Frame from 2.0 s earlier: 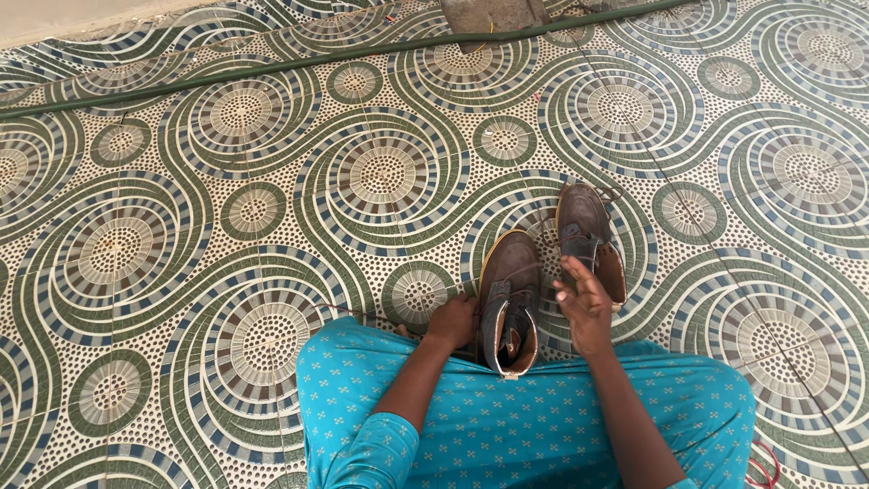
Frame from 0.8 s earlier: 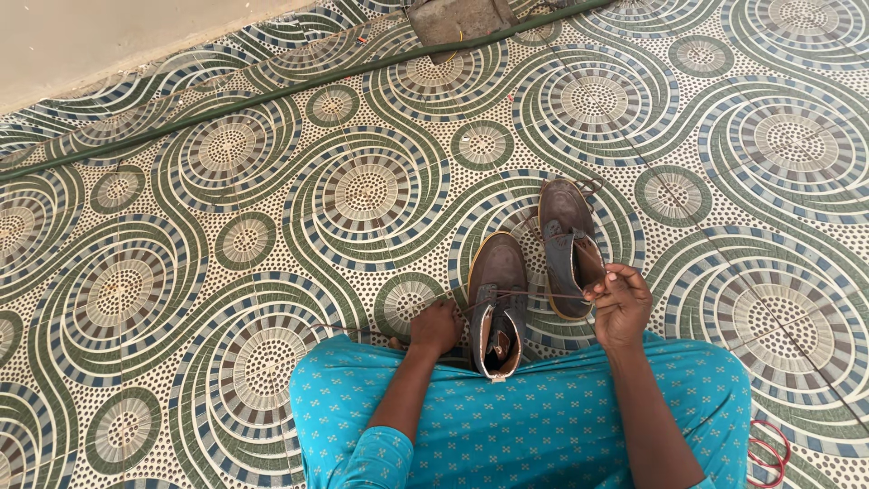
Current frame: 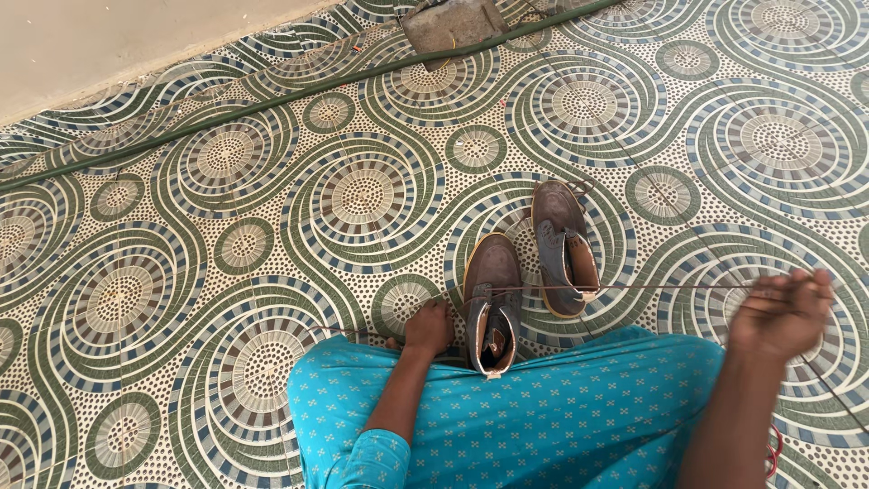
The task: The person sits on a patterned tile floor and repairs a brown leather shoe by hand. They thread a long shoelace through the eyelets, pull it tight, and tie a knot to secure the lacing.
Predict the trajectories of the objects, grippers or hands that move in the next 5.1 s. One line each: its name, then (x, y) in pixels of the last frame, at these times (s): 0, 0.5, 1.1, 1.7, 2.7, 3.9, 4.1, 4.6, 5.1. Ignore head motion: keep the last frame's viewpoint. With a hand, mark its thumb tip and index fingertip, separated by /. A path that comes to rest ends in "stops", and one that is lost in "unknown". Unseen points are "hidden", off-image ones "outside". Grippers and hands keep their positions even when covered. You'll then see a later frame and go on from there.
long brown shoelace: (638, 287) (569, 290) (486, 295) (462, 170) (467, 295) (446, 289) (465, 290) (494, 299) (453, 291)
left hand: (448, 317)/(446, 312) (445, 310)/(447, 306) (462, 311)/(468, 304) (456, 307)/(460, 301) (468, 297)/(471, 280) (385, 264)/(384, 259) (453, 281)/(456, 275) (489, 296)/(492, 288) (509, 296)/(508, 292)

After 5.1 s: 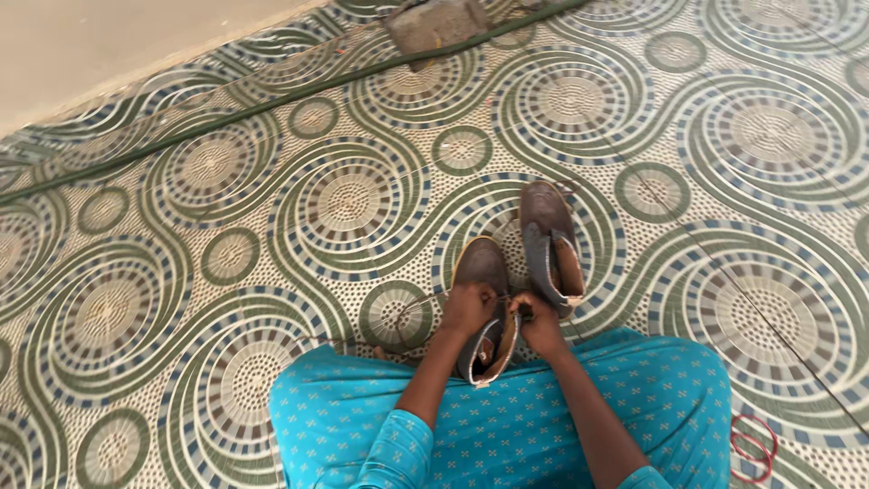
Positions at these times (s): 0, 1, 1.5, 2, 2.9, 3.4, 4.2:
long brown shoelace: (437, 296) (427, 290) (440, 292) (491, 294) (607, 323) (611, 326) (639, 327)
left hand: (494, 299)/(493, 295) (493, 299)/(493, 292) (497, 303)/(491, 294) (446, 292)/(447, 281) (441, 324)/(442, 313) (447, 315)/(441, 282) (446, 307)/(444, 296)
right hand: (520, 321)/(513, 307) (513, 308)/(509, 292) (518, 308)/(512, 297) (570, 326)/(564, 317) (749, 362)/(760, 364) (743, 364)/(753, 368) (810, 373)/(816, 382)

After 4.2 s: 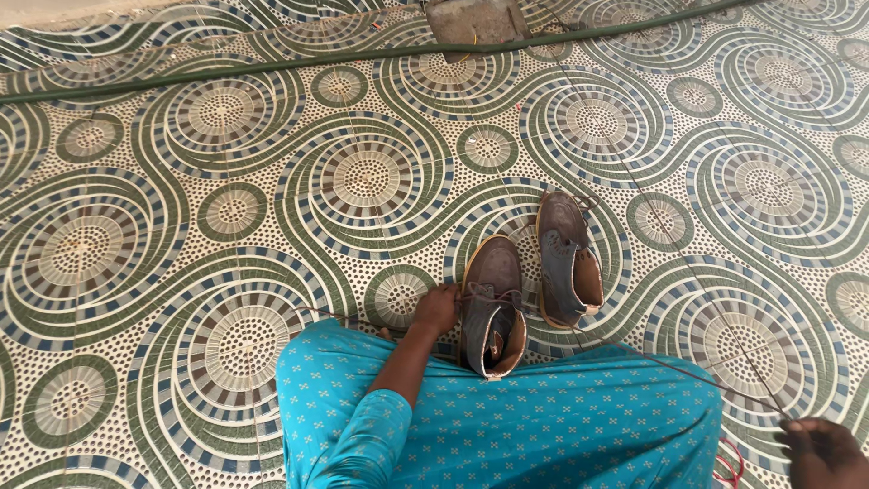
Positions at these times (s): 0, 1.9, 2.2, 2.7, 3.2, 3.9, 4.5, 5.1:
long brown shoelace: (638, 353) (660, 362) (654, 358) (516, 291) (493, 295) (488, 295) (478, 303) (482, 304)
left hand: (456, 305)/(455, 294) (415, 315)/(413, 305) (453, 300)/(450, 292) (489, 319)/(478, 293) (468, 322)/(468, 308) (459, 327)/(471, 317) (460, 330)/(473, 317) (464, 324)/(475, 315)
right hand: (790, 415)/(794, 423) outside (863, 406)/outside (564, 279)/(561, 270) (503, 304)/(501, 294) (511, 294)/(506, 290) (494, 301)/(492, 294) (490, 307)/(494, 298)

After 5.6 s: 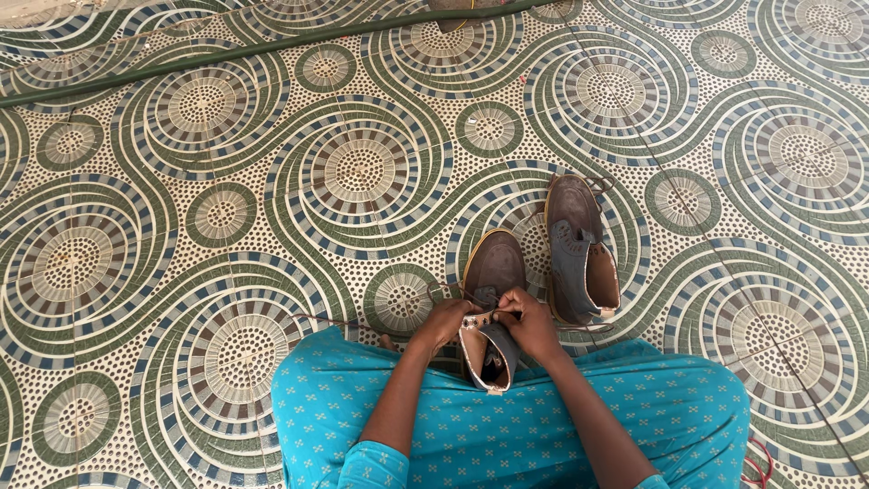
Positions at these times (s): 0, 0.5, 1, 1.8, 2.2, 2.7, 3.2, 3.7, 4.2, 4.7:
long brown shoelace: (492, 311) (488, 308) (490, 307) (498, 296) (482, 293) (464, 288) (425, 300) (398, 306) (437, 291) (492, 301)
left hand: (470, 303)/(482, 312) (479, 311)/(481, 312) (483, 311)/(484, 307) (461, 291)/(461, 297) (413, 273)/(420, 280) (359, 271)/(363, 273) (255, 306)/(261, 306) (218, 335)/(229, 329) (335, 287)/(313, 271) (472, 319)/(471, 307)
right hand: (496, 313)/(502, 304) (496, 314)/(498, 300) (500, 314)/(499, 299) (557, 297)/(555, 288) (559, 303)/(556, 296) (550, 308)/(550, 305) (556, 304)/(556, 300) (536, 331)/(524, 301) (538, 337)/(514, 302) (546, 325)/(533, 296)

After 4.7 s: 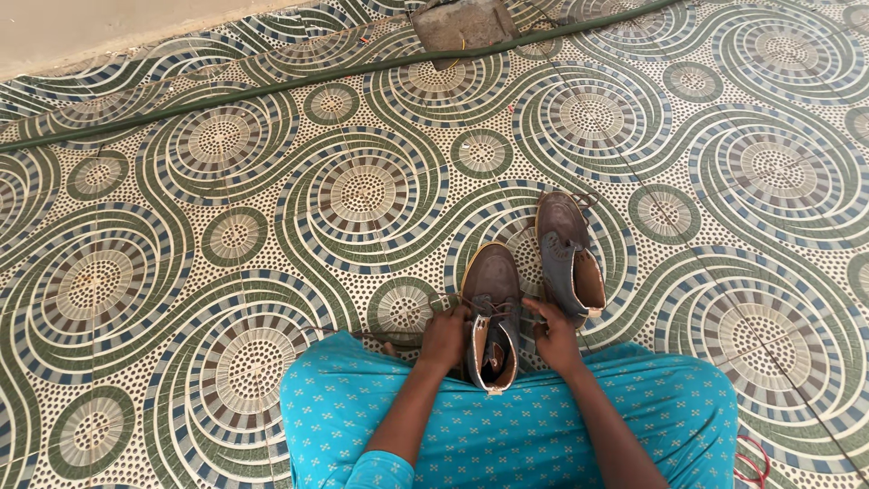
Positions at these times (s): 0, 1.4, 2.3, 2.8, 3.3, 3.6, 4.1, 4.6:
long brown shoelace: (486, 307) (488, 306) (432, 300) (445, 288) (397, 292) (381, 288) (369, 301) (460, 314)
left hand: (468, 324)/(467, 313) (468, 292)/(472, 301) (449, 279)/(458, 272) (393, 267)/(401, 257) (248, 259)/(256, 250) (209, 252)/(204, 242) (170, 264)/(167, 250) (523, 313)/(524, 310)
right hand: (539, 328)/(525, 300) (537, 327)/(518, 310) (503, 332)/(512, 304) (521, 333)/(517, 311) (517, 333)/(513, 317) (516, 332)/(513, 316) (522, 338)/(517, 315) (528, 337)/(520, 315)

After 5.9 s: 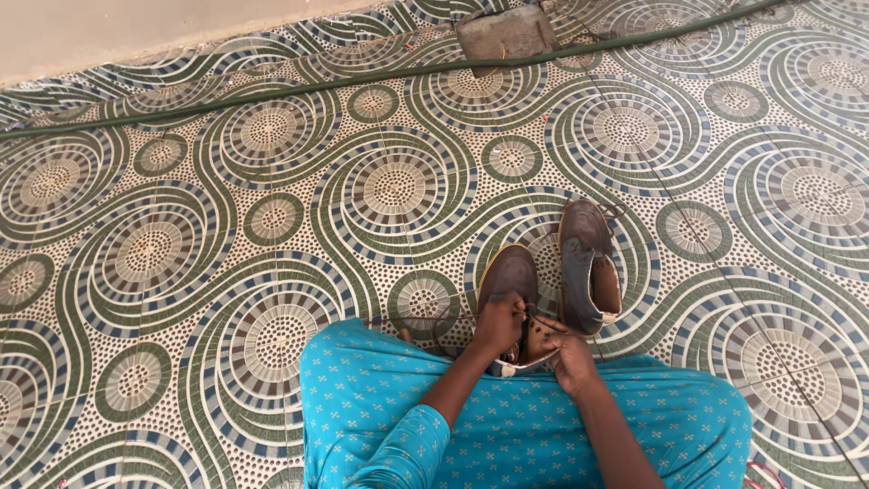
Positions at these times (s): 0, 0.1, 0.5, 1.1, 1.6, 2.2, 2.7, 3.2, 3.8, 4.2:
long brown shoelace: (455, 302) (457, 301) (457, 302) (529, 315) (523, 306) (527, 306) stops
left hand: (523, 314)/(520, 308) (524, 316)/(520, 310) (530, 321)/(522, 316) (530, 320)/(524, 315) (457, 291)/(456, 286) (503, 315)/(499, 312) (516, 361)/(511, 324) (490, 311)/(494, 314) (496, 325)/(511, 303) (493, 337)/(518, 331)
right hand: (545, 342)/(535, 317) (545, 340)/(534, 316) (548, 325)/(537, 315) (538, 330)/(537, 321) (557, 321)/(550, 327) (591, 320)/(592, 316) (564, 318)/(558, 313) (541, 333)/(537, 328) (556, 324)/(548, 324) (576, 314)/(567, 320)

